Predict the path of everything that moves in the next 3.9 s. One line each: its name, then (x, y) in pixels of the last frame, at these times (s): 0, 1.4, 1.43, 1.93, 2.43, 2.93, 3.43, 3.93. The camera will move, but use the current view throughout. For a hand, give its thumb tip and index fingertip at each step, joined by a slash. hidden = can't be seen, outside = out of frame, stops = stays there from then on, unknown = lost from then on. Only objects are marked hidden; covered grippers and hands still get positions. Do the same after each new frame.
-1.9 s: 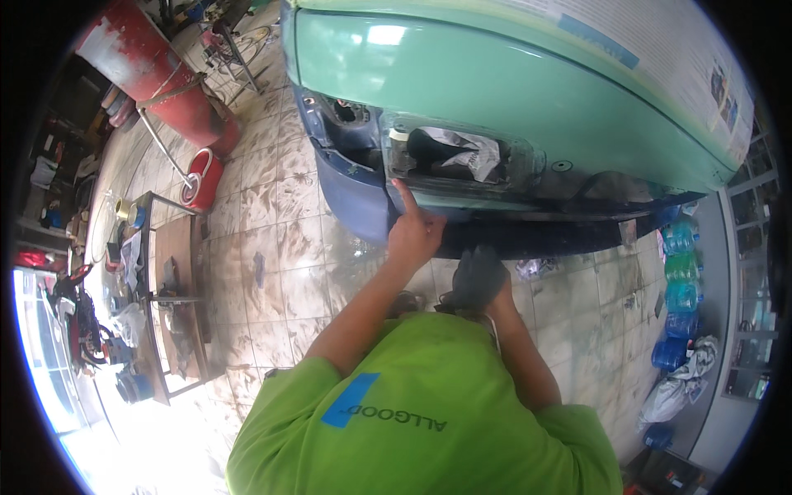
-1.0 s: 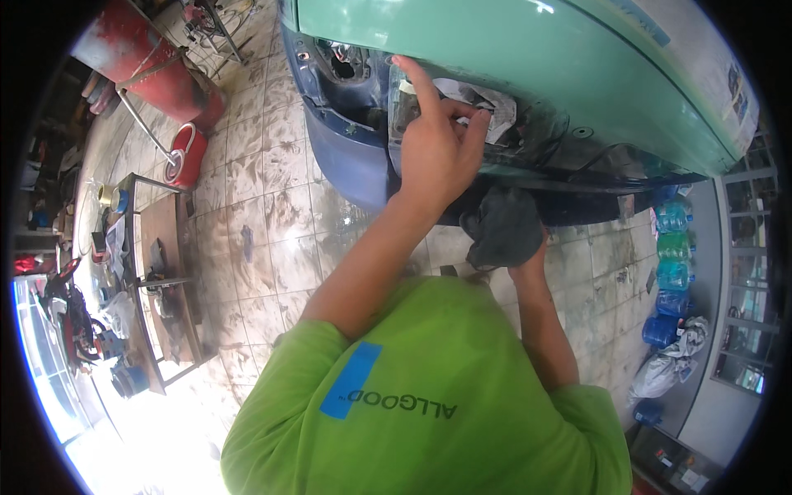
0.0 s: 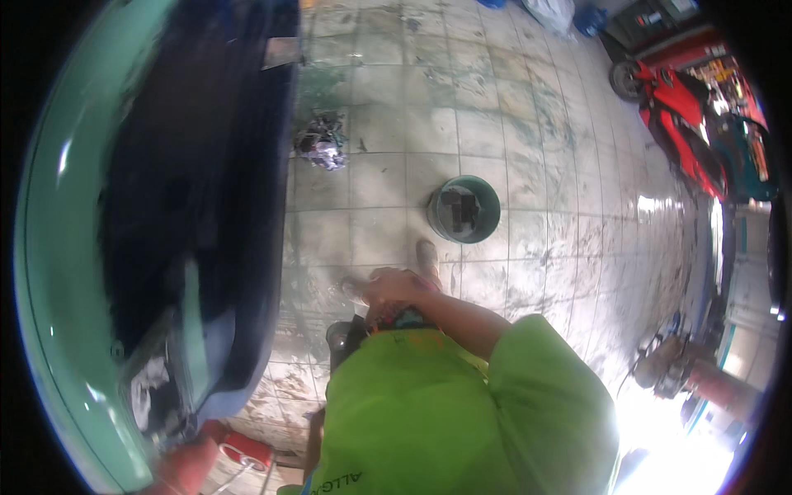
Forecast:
dark gray cloth: hidden hidden hidden hidden hidden (391, 380) (413, 365) (398, 373)
small dark sanding block: (464, 210) hidden hidden hidden (449, 142) (112, 310) (111, 360) (95, 329)
left hand: (313, 388)/(313, 384) (395, 423)/(393, 423) (397, 424)/(394, 424) (416, 426)/(414, 426) (422, 402)/(417, 399) (398, 383)/(392, 383) (422, 367)/(415, 368) (404, 372)/(402, 373)
right hand: (371, 287)/(370, 283) (429, 192)/(433, 190) (428, 194)/(431, 191) (427, 203)/(431, 199) (449, 127)/(440, 130) (128, 394)/(122, 403) (130, 418)/(135, 430) (130, 423)/(134, 439)

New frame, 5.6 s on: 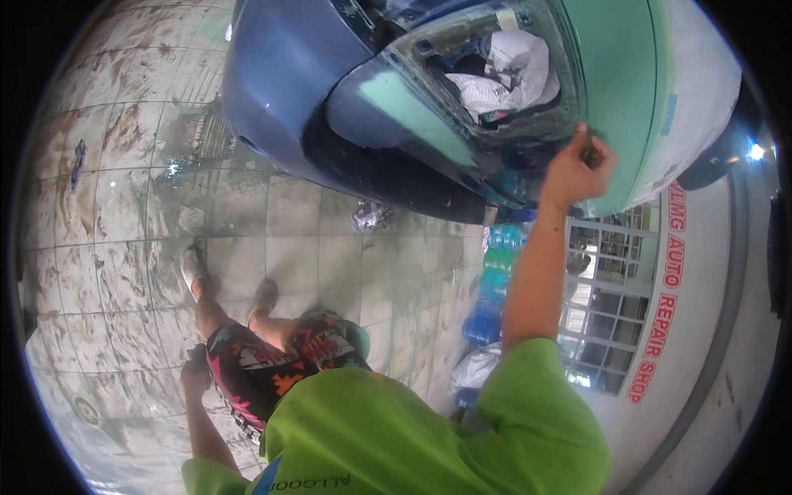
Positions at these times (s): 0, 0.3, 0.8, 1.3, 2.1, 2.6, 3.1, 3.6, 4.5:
dark gray cloth: (198, 360) (195, 355) (191, 343) (165, 366) (110, 243) (85, 158) (103, 102) (103, 112) (107, 112)
small dark sanding block: (589, 150) (528, 167) (510, 168) (423, 149) (445, 165) (373, 108) (365, 104) (398, 136) (359, 110)
left hand: (201, 360)/(201, 353) (203, 358)/(200, 349) (198, 356)/(190, 350) (171, 378)/(161, 365) (109, 261)/(106, 243) (75, 170)/(83, 155) (91, 111)/(102, 97) (99, 117)/(103, 115) (103, 121)/(105, 117)
right hand: (575, 126)/(583, 139) (528, 136)/(536, 149) (499, 147)/(507, 158) (429, 127)/(424, 137) (452, 146)/(446, 157) (395, 91)/(379, 104) (386, 90)/(374, 103) (422, 131)/(410, 139) (380, 101)/(373, 112)

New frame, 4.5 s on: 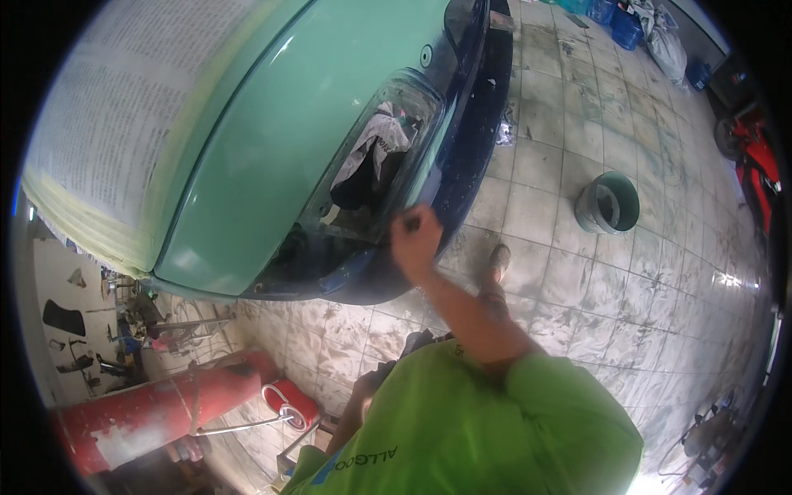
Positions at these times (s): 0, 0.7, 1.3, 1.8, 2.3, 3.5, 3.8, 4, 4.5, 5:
small dark sanding block: (411, 224) (398, 243) (443, 148) (442, 149) (384, 226) (432, 165) (437, 156) (453, 118) (439, 150) (452, 119)
right hand: (402, 205)/(412, 211) (394, 208)/(404, 218) (420, 159)/(428, 170) (427, 144)/(433, 155) (365, 224)/(376, 204) (418, 162)/(430, 163) (429, 137)/(439, 139) (439, 128)/(446, 133) (427, 137)/(438, 140) (434, 133)/(444, 135)

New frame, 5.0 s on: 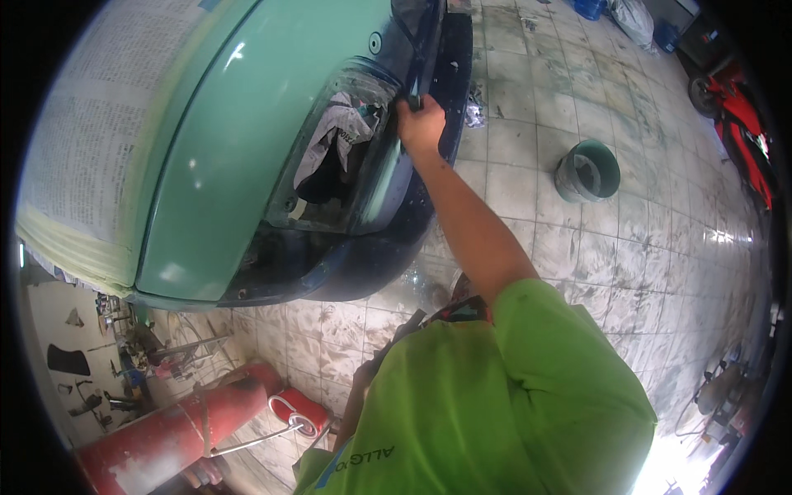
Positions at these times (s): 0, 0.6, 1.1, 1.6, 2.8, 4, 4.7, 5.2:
small dark sanding block: (415, 104) (395, 185) (391, 204) (400, 184) (381, 213) (317, 194) (318, 228) (343, 138)
right hand: (398, 120)/(409, 121) (389, 163)/(398, 165) (382, 185)/(391, 188) (382, 199)/(390, 198) (366, 223)/(378, 223) (296, 210)/(299, 200) (296, 221)/(300, 211) (308, 146)/(320, 139)

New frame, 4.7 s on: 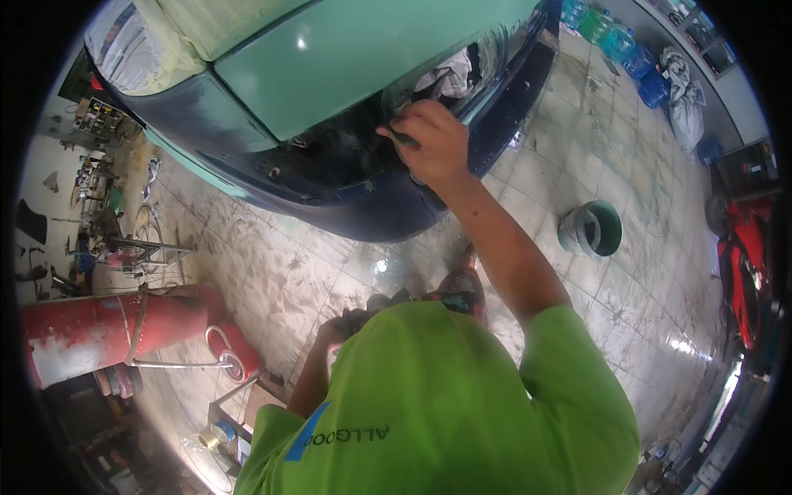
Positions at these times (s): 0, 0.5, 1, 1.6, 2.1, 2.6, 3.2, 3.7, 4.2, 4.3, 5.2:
dark gray cloth: (354, 319) (349, 323) (345, 314) (382, 336) (426, 299) (419, 314) (433, 320) (435, 317) (436, 310) stops
small dark sanding block: (402, 136) (475, 73) (456, 104) hidden hidden hidden (515, 42) (510, 41) (512, 41) (512, 41) (514, 48)
left hand: (357, 326)/(351, 318) (354, 333)/(346, 326) (350, 325)/(341, 318) (384, 343)/(378, 335) (430, 312)/(422, 303) (427, 320)/(420, 314) (439, 327)/(432, 327) (442, 322)/(435, 323) (444, 319)/(438, 316) stops
right hand: (382, 121)/(398, 111) (447, 61)/(453, 64) (424, 96)/(441, 86) (417, 70)/(427, 67) (416, 80)/(424, 78) (404, 82)/(415, 78) (496, 28)/(504, 27) (492, 31)/(499, 28) (498, 36)/(495, 26) (495, 32)/(491, 24) (486, 33)/(492, 28)

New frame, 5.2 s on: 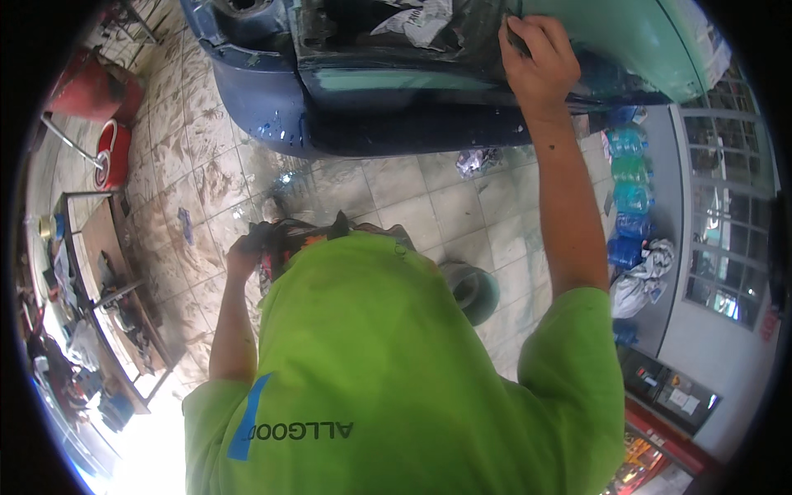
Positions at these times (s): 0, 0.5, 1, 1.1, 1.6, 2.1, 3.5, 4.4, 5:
dark gray cloth: (257, 236) (256, 249) (261, 247) (260, 248) (260, 245) (255, 257) (221, 207) (496, 16) outside
small dark sanding block: (519, 42) (537, 28) (521, 59) (538, 44) (536, 38) (500, 78) (363, 179) hidden hidden
left hand: (261, 247)/(256, 242) (260, 258)/(254, 253) (263, 258)/(257, 250) (263, 260)/(257, 253) (263, 255)/(259, 250) (259, 263)/(254, 262) (229, 216)/(238, 209) (200, 158)/(210, 138) (157, 122)/(173, 101)
right hand: (503, 7)/(513, 4) (507, 15)/(517, 18) (511, 21)/(522, 27) (512, 23)/(523, 29) (512, 18)/(520, 26) (491, 54)/(498, 58) (355, 179)/(358, 177) (527, 35)/(517, 14) outside/(217, 13)

